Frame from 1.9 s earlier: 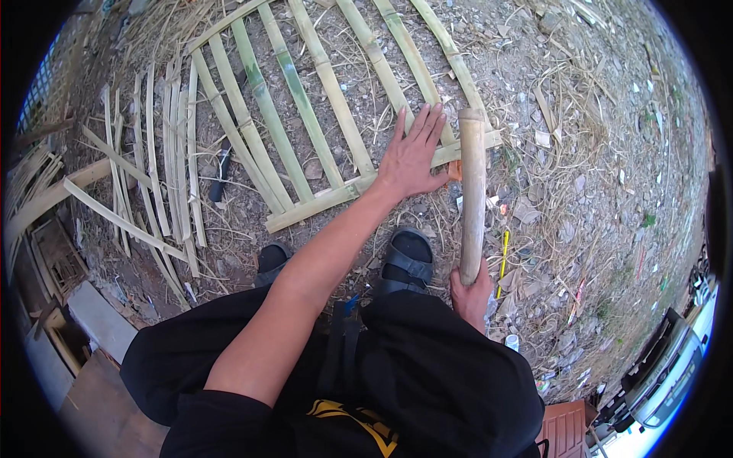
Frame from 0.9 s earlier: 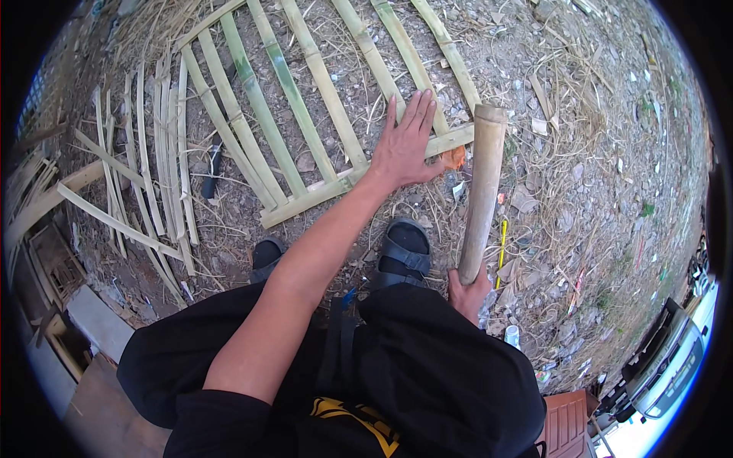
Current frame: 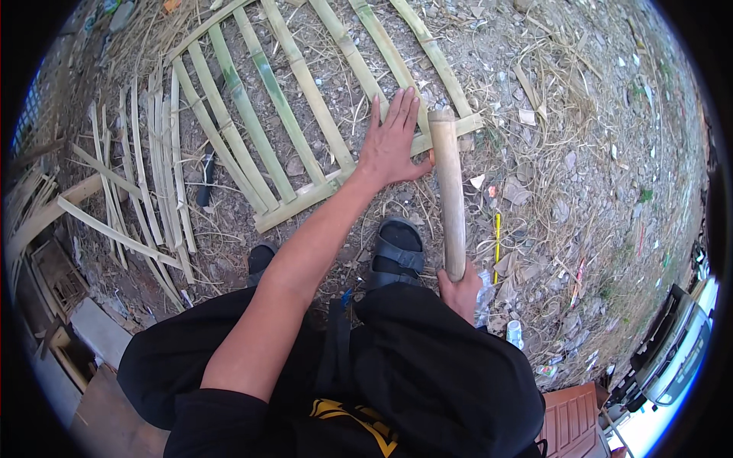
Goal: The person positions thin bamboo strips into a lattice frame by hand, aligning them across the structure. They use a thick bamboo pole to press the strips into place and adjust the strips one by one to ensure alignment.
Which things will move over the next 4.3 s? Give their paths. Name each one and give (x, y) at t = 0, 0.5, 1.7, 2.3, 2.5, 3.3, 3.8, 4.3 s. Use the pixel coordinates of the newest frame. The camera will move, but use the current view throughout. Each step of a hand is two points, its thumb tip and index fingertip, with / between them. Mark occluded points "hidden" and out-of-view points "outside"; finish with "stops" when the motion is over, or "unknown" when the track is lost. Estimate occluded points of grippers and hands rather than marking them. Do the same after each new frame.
thick bamboo pole: (451, 195) (530, 193) (461, 186) (574, 205) (480, 191) (461, 188) (529, 211) (485, 180)
left hand: (429, 157)/(412, 95) (427, 158)/(411, 96) (429, 151)/(409, 91) (424, 150)/(409, 90) (422, 148)/(412, 97) (404, 131)/(412, 103) unknown
right hand: (445, 268)/(455, 259) (452, 273)/(463, 262) (455, 256)/(462, 257) (471, 269)/(476, 270) (449, 272)/(457, 269) (441, 267)/(452, 265) (449, 272)/(455, 275) (454, 262)/(461, 262)

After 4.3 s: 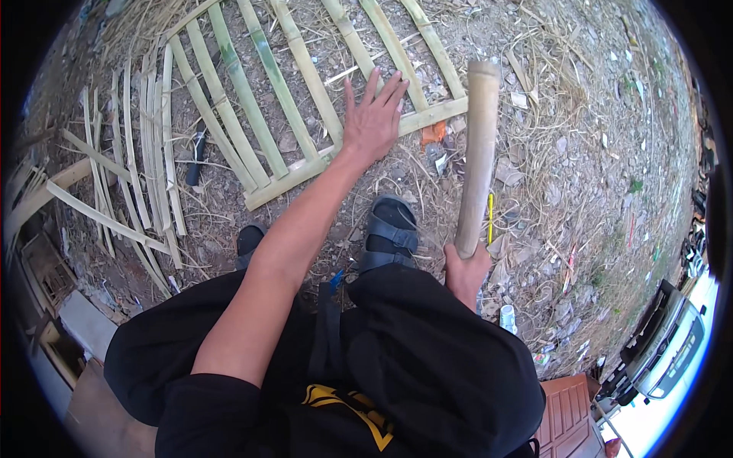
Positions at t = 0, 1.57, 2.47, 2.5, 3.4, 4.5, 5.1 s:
thick bamboo pole: (479, 163) (451, 178) (494, 191) (493, 188) (479, 174) stops
bamboo lattice frame: (309, 73) (309, 73) (309, 73) (309, 73) (307, 40) (303, 61) (293, 63)
left hand: (398, 104)/(405, 78) (398, 105)/(405, 79) (414, 132)/(406, 110) (412, 137)/(407, 114) (422, 137)/(435, 86) (247, 216)/(234, 187) (268, 216)/(235, 171)
right hand: (448, 244)/(454, 244) (444, 247)/(450, 252) (451, 253)/(453, 254) (450, 253)/(451, 254) (444, 224)/(469, 208) (380, 145)/(378, 125) (382, 150)/(389, 124)

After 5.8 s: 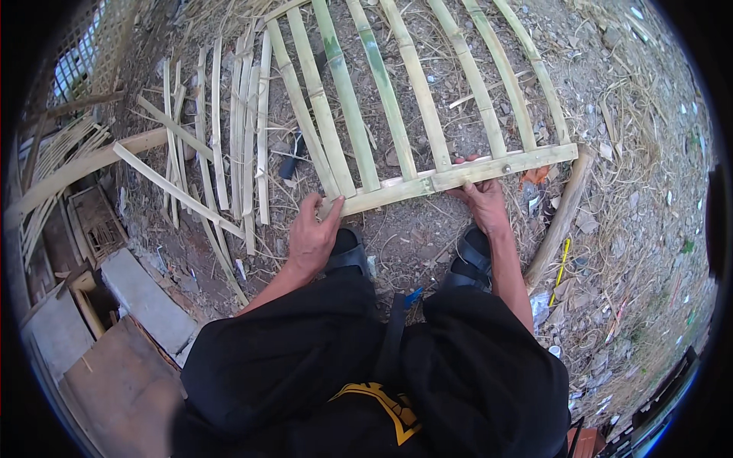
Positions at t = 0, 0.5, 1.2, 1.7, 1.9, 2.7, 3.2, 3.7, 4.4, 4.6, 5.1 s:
left hand: (335, 219)/(340, 196) (340, 218)/(338, 197) (337, 220)/(334, 198) (337, 220)/(334, 197) (338, 221)/(334, 198) (339, 218)/(337, 197) (341, 218)/(337, 197) (346, 213)/(335, 187) (353, 203)/(317, 160) (345, 182)/(335, 179) (342, 183)/(340, 174)

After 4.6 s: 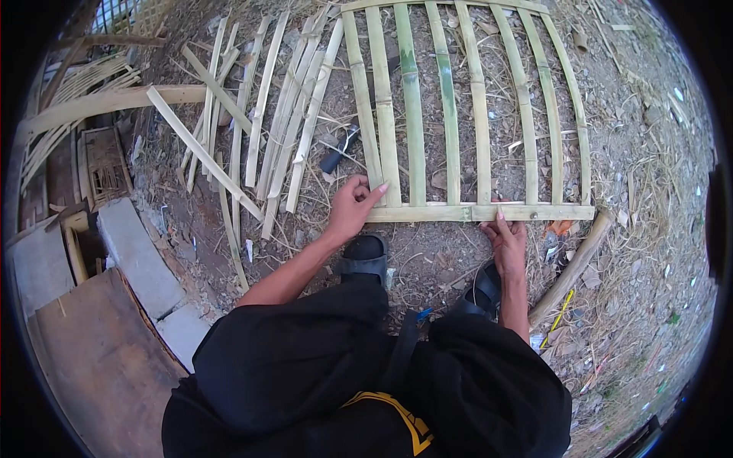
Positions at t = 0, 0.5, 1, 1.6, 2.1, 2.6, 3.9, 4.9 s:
left hand: (384, 190)/(372, 184) (380, 190)/(378, 181) (380, 191)/(376, 180) (382, 201)/(379, 180) (385, 200)/(384, 180) (389, 202)/(390, 186) (388, 201)/(387, 192) (384, 201)/(384, 193)
right hand: (500, 212)/(500, 200) (502, 211)/(499, 200) (463, 228)/(472, 223) (404, 228)/(409, 207) (402, 226)/(409, 205) stops

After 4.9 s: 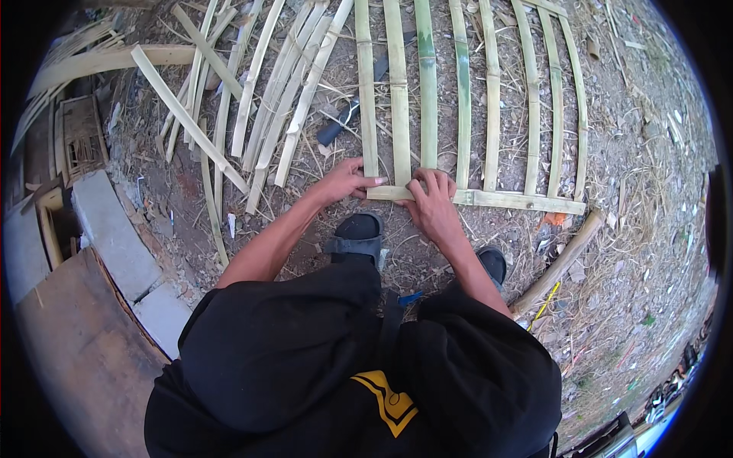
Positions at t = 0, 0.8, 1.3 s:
left hand: (382, 179)/(381, 171) (389, 198)/(369, 163) (361, 205)/(368, 180)
right hand: (403, 201)/(411, 185) (478, 211)/(485, 210) (518, 214)/(518, 219)

